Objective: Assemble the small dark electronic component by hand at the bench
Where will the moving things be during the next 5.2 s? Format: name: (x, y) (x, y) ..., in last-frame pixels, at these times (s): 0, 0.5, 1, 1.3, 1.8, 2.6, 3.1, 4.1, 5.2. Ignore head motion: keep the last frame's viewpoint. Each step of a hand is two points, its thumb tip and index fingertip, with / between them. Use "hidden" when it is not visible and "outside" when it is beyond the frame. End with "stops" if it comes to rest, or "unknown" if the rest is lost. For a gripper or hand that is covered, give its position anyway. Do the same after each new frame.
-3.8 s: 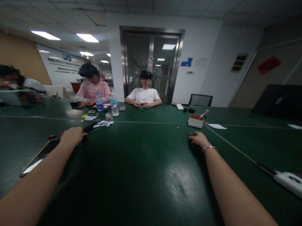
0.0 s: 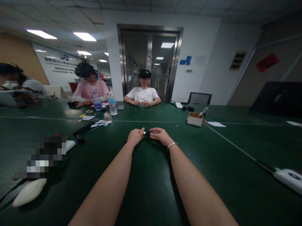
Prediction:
left hand: (145, 128)/(143, 137) (144, 127)/(143, 137) (142, 127)/(142, 136) (141, 126)/(141, 134) (141, 127)/(139, 133) (147, 127)/(146, 134) (145, 129)/(145, 133) (146, 129)/(147, 129) (147, 130)/(147, 129)

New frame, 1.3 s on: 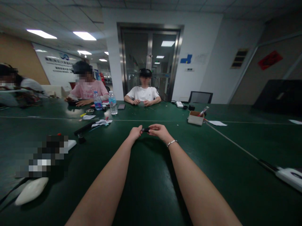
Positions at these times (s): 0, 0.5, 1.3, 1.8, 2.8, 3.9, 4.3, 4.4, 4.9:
left hand: (142, 125)/(141, 133) (142, 126)/(139, 132) (147, 126)/(146, 133) (146, 128)/(146, 132) (147, 128)/(148, 128) stops

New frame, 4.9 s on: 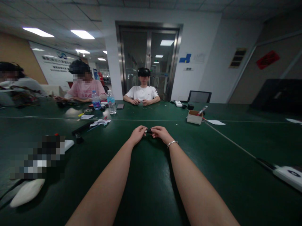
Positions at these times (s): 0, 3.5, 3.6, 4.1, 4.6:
left hand: (146, 129)/(147, 129) (131, 120)/(131, 118) (142, 130)/(140, 127) (146, 130)/(147, 131) (147, 131)/(146, 129)

